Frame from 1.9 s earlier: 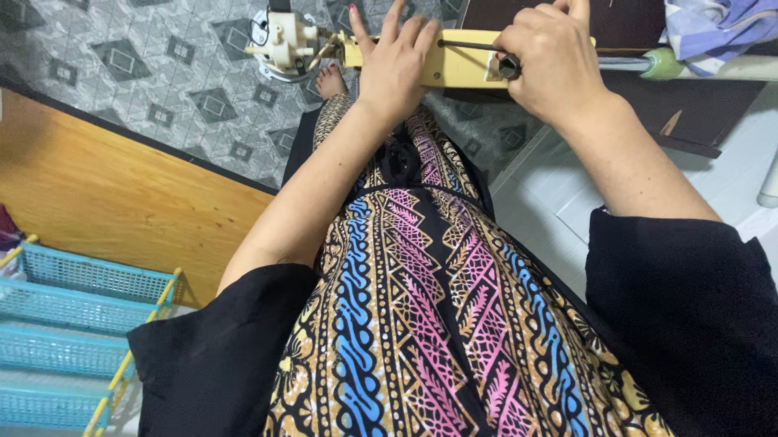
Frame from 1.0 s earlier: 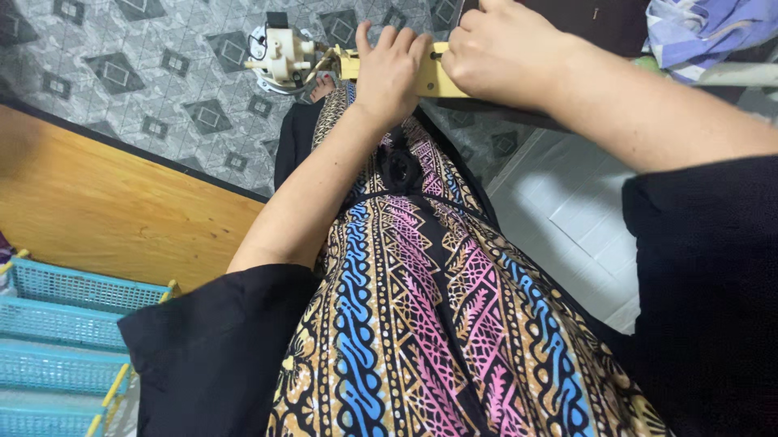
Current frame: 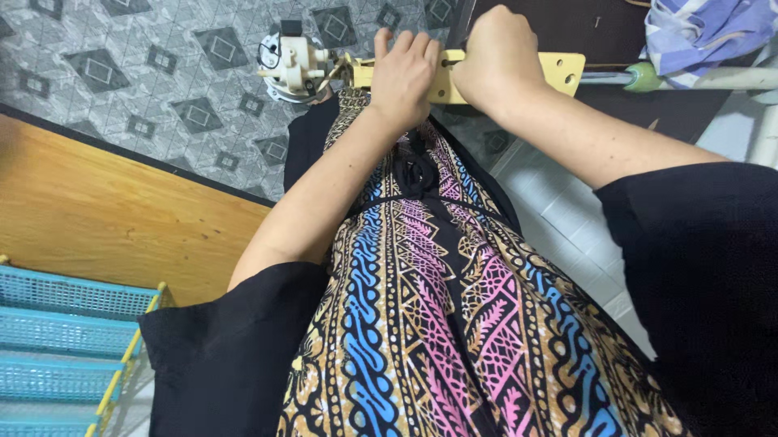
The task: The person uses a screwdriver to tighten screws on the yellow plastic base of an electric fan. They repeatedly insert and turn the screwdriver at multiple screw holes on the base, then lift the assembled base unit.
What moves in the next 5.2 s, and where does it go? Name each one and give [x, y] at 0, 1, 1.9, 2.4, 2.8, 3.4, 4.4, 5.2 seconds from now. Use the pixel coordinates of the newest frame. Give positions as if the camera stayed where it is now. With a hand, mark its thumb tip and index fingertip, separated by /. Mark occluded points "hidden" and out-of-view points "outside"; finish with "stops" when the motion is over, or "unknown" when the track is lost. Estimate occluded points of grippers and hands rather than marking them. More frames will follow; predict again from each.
black T-handle screwdriver: [457, 63] [538, 65] [464, 59] outside [525, 25] outside [525, 18] [651, 9]
fan stand with yellow housing and motor: [450, 83] [452, 67] [439, 63] [466, 77] [460, 75] [477, 72] [420, 62] [385, 55]
left hand: [414, 89]/[430, 53] [395, 103]/[393, 53] [412, 89]/[379, 70] [460, 68]/[461, 30] [446, 81]/[460, 34] [483, 89]/[504, 16] [533, 60]/[546, 22] [571, 12]/[568, 13]
right hand: [474, 60]/[478, 61] [504, 99]/[512, 74] [460, 85]/[466, 34] [515, 19]/[505, 7] [516, 39]/[509, 28] [540, 14]/[528, 5] [539, 64]/[542, 34] [633, 33]/[641, 20]

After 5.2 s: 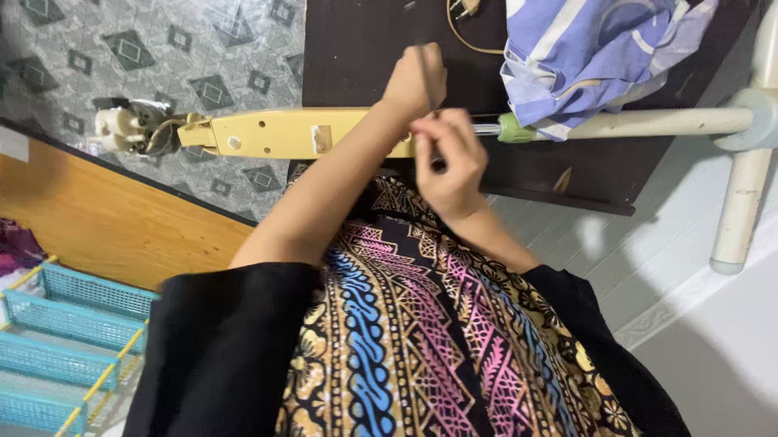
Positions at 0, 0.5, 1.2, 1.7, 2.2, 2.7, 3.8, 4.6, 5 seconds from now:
black T-handle screwdriver: [432, 109] [360, 124] [236, 196] [232, 179] [214, 174] [223, 153] [266, 142] [272, 151] [279, 98]
small screw: [398, 112] [355, 148] [254, 203] [246, 172] [245, 180] [246, 159] hidden [280, 173] [286, 113]
left hand: [440, 67]/[438, 68] [339, 158]/[313, 151] [230, 217]/[201, 225] [243, 189]/[211, 167] [231, 192]/[211, 156] [217, 176]/[233, 197] [231, 178]/[223, 173] [255, 187]/[252, 180] [284, 150]/[272, 116]
right hand: [423, 130]/[420, 123] [351, 165]/[344, 148] [228, 228]/[217, 213] [226, 202]/[215, 188] [226, 208]/[211, 195] [230, 184]/[230, 177] [267, 162]/[266, 160] [277, 179]/[275, 177] [279, 120]/[274, 114]

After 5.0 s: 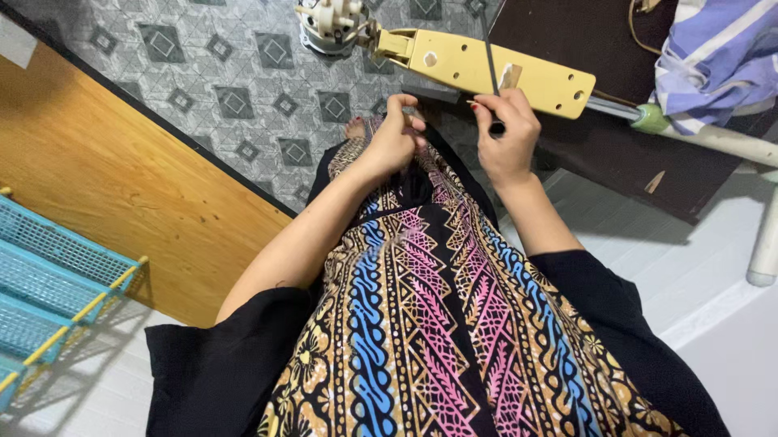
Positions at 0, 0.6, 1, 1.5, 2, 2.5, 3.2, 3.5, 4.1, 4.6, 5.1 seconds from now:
black T-handle screwdriver: [495, 87] [468, 74] [461, 69] [459, 69] [502, 88] [498, 106] [497, 98] [496, 97] [491, 95] stops
left hand: [416, 137]/[416, 103] [430, 110]/[406, 92] [426, 111]/[410, 86] [427, 111]/[416, 86] [434, 100]/[433, 73] [445, 88]/[452, 81] [448, 93]/[454, 85] [447, 93]/[451, 75] [450, 89]/[450, 80] [451, 91]/[450, 83] [448, 95]/[450, 71]
right hand: [478, 106]/[481, 100] [452, 91]/[453, 84] [452, 90]/[450, 87] [449, 90]/[447, 80] [497, 95]/[500, 82] [502, 109]/[503, 106] [504, 102]/[505, 99] [501, 100]/[503, 99] [496, 96]/[498, 97] stops

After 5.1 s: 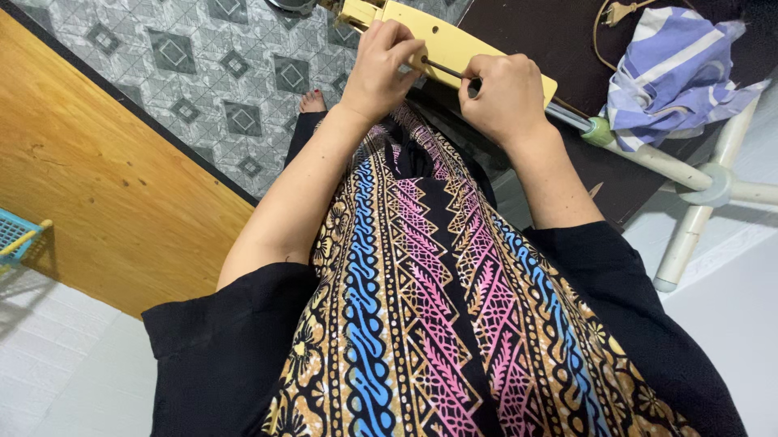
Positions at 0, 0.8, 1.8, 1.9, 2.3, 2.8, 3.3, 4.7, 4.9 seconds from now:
black T-handle screwdriver: [459, 75] [452, 60] [448, 52] [444, 52] [459, 43] [485, 47] [466, 59] [491, 66] [495, 75]
fan stand with yellow housing and motor: [459, 52] [474, 76] stops
left hand: [418, 73]/[422, 47] [442, 59]/[439, 56] [452, 70]/[439, 49] [443, 68]/[436, 48] [443, 63]/outside [473, 88]/[478, 33] [452, 61]/[479, 26] [477, 71]/[484, 46] [480, 111]/[497, 67]
right hand: [464, 80]/[467, 81] [470, 70]/[456, 32] [471, 9]/[474, 21] [474, 41]/[491, 28] [457, 72]/[472, 52] [478, 29]/[499, 25] [464, 76]/[479, 35] [486, 87]/[513, 44] [487, 71]/[513, 46]

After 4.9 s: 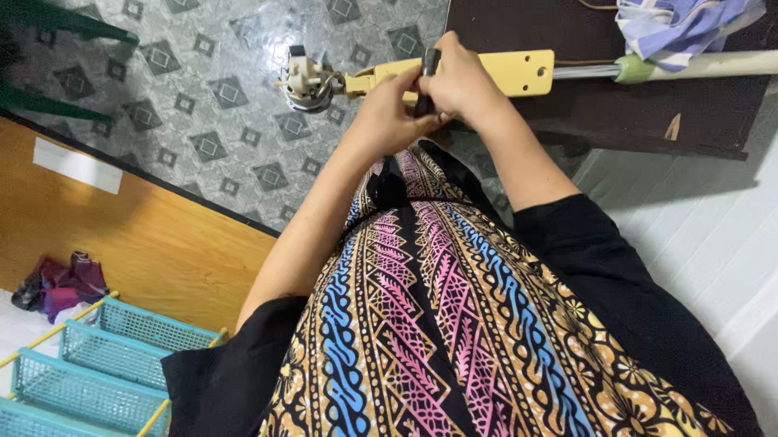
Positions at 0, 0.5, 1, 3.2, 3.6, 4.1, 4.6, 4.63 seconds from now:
black T-handle screwdriver: [427, 80] [410, 84] [427, 63] [413, 114] [434, 109] stops
fan stand with yellow housing and motor: [486, 74] [463, 77] [483, 77] [395, 98] [414, 97] [409, 96] [402, 96] [401, 96]
left hand: [427, 115]/[423, 74] [412, 96]/[400, 64] [428, 99]/[425, 75] [380, 111]/[383, 88] [383, 108]/[387, 95] [381, 101]/[385, 87] stops
right hand: [418, 81]/[434, 49] [437, 85]/[433, 74] [423, 79]/[441, 41] [438, 112]/[435, 107] [425, 123]/[419, 119] [460, 115]/[440, 110] stops

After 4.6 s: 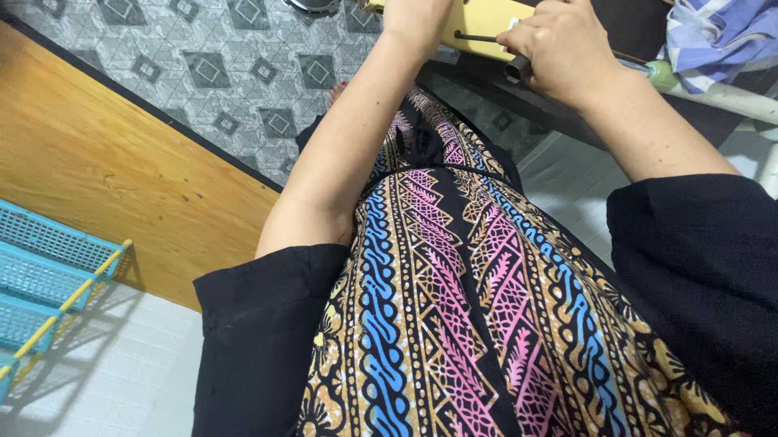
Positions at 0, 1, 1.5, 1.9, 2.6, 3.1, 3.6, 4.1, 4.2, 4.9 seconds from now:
black T-handle screwdriver: [503, 46] [478, 38] [497, 27] [517, 20] outside outside outside outside outside [473, 30]
fan stand with yellow housing and motor: [486, 22] [481, 21] [483, 15] [487, 7] outside outside outside outside outside outside
right hand: [529, 66]/[512, 50] [508, 56]/[505, 51] [501, 35]/[498, 28] [495, 30]/[503, 29] unknown

